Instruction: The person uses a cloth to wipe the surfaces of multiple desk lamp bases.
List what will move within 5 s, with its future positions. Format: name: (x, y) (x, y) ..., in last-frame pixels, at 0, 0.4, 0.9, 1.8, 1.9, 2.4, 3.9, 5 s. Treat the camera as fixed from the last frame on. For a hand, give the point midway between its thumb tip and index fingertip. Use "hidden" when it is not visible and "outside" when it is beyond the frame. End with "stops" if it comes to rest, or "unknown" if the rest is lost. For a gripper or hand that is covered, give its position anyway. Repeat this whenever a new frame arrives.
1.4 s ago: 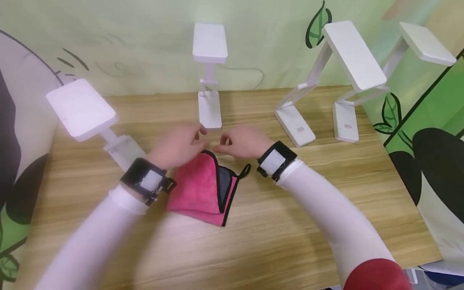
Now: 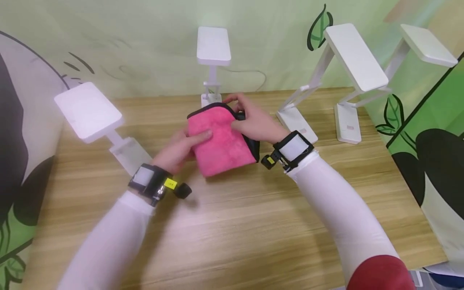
pink cloth with black trim: (221, 141) (222, 137) (205, 127) (213, 130) (215, 131) (221, 119) (230, 106) (177, 161)
white folding desk lamp: (111, 134) (111, 134) (111, 134) (111, 134) (111, 134) (111, 134) (164, 119) (165, 118)
left hand: (213, 132) (216, 123) (200, 115) (193, 128) (184, 134) (120, 168) (178, 126) (178, 130)
right hand: (225, 117) (226, 109) (220, 137) (219, 128) (221, 127) (227, 115) (235, 104) (175, 167)

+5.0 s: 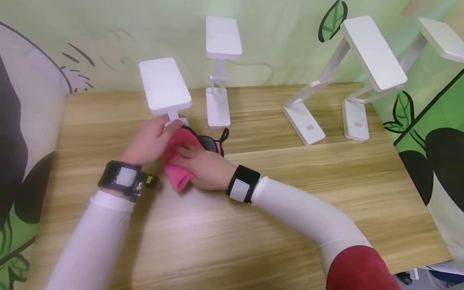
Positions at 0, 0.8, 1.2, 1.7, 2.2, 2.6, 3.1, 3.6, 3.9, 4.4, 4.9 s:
pink cloth with black trim: (183, 157) (185, 159) (185, 163) (181, 154) (189, 168) (187, 171) (180, 150) (184, 155) (188, 167) (178, 159) (182, 151)
right hand: (181, 163) (185, 157) (184, 164) (181, 148) (192, 172) (190, 175) (180, 146) (185, 154) (189, 170) (177, 159) (183, 149)

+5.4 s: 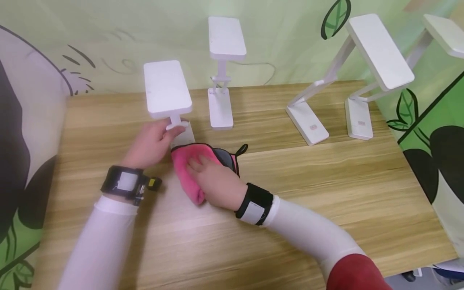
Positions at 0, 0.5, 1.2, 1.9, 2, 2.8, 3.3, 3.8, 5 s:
pink cloth with black trim: (194, 169) (181, 166) (188, 151) (191, 168) (188, 167) (185, 155) (180, 174) (178, 155) (177, 163)
right hand: (194, 172) (178, 168) (187, 149) (189, 174) (184, 171) (184, 155) (180, 183) (178, 147) (175, 158)

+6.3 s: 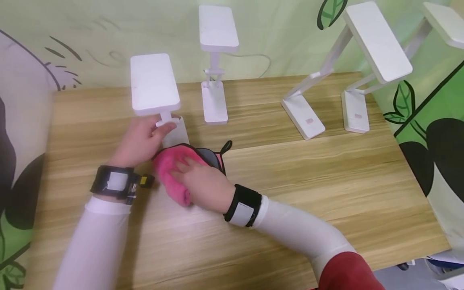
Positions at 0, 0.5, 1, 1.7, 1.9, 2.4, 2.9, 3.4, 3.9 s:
pink cloth with black trim: (177, 170) (178, 150) (184, 144) (186, 146) (186, 146) (192, 142) (208, 123) (235, 113) (238, 115)
white folding desk lamp: (165, 113) (137, 99) (68, 75) (66, 72) stops
left hand: (174, 132) (154, 111) (93, 92) (89, 88) (91, 88) (71, 85) (135, 84) (203, 73) (216, 74)
right hand: (181, 178) (184, 146) (192, 139) (194, 140) (194, 140) (199, 134) (213, 117) (238, 109) (240, 110)

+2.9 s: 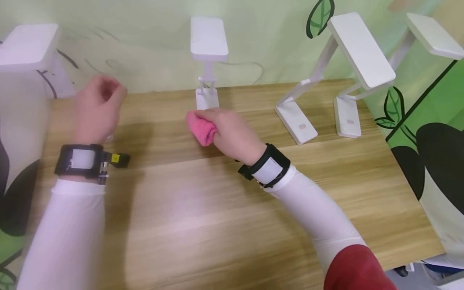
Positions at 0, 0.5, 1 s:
pink cloth with black trim: (202, 128) (228, 119) (231, 121)
left hand: (130, 91) (197, 80) (210, 81)
right hand: (206, 123) (230, 114) (233, 115)

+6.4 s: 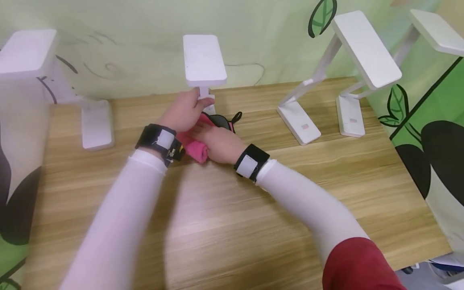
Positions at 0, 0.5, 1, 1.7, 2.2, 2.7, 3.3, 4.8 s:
pink cloth with black trim: (198, 140) (214, 127) (215, 151) (201, 136) (216, 127) (214, 147) (197, 140) (200, 134)
right hand: (195, 138) (215, 127) (217, 155) (198, 131) (217, 127) (215, 150) (192, 136) (199, 131)

